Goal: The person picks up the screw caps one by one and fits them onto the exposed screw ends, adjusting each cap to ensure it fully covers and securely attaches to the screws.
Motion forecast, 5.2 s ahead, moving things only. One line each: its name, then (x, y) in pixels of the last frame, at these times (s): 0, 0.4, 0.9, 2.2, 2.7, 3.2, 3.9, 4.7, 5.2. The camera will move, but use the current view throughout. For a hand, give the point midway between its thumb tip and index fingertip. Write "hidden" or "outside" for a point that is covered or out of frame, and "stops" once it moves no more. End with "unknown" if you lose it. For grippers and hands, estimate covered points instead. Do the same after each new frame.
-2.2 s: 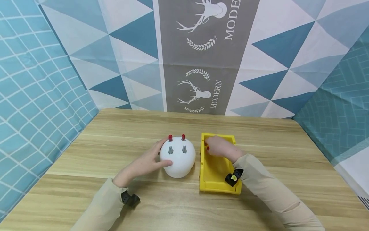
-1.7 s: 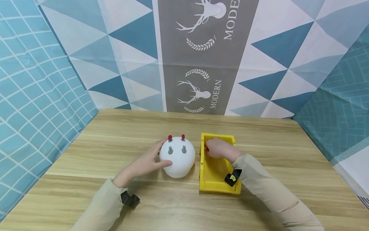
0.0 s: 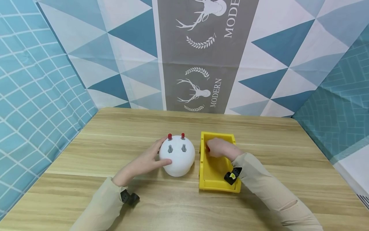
small red screw cap: (208, 150) (208, 150) (208, 150) (210, 150) (213, 150) (210, 146) (203, 142) (197, 143) (188, 141)
right hand: (206, 154) (207, 154) (207, 154) (210, 154) (211, 154) (206, 149) (198, 145) (192, 146) (183, 143)

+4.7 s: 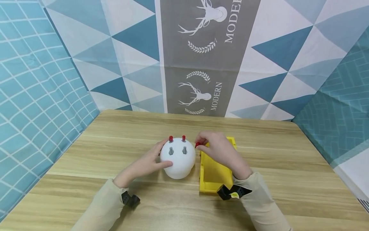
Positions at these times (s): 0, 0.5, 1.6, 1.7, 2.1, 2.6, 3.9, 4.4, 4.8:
small red screw cap: (198, 145) (189, 143) (175, 145) (174, 146) (172, 147) stops
right hand: (193, 148) (184, 145) (171, 146) (170, 146) (168, 147) (166, 147) (166, 151) (167, 149) (171, 147)

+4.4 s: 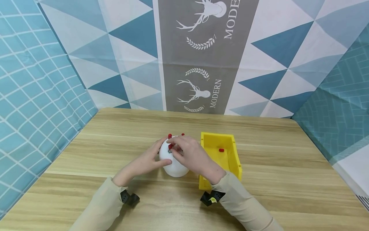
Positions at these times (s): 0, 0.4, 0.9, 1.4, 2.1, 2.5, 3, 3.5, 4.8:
right hand: (166, 147) (170, 146) (185, 140) (199, 140) (211, 145) (212, 147) (213, 153) (215, 153) (219, 154)

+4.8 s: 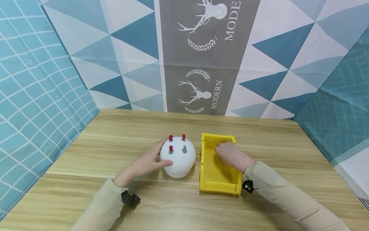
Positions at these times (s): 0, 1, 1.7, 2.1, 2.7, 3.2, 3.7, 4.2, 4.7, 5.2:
small red screw cap: hidden hidden hidden hidden (212, 145) (206, 143) (195, 146) (188, 144) (185, 144) (185, 145)
right hand: (219, 155) (219, 155) (218, 153) (216, 151) (209, 148) (201, 146) (190, 147) (183, 145) (180, 145) (180, 147)

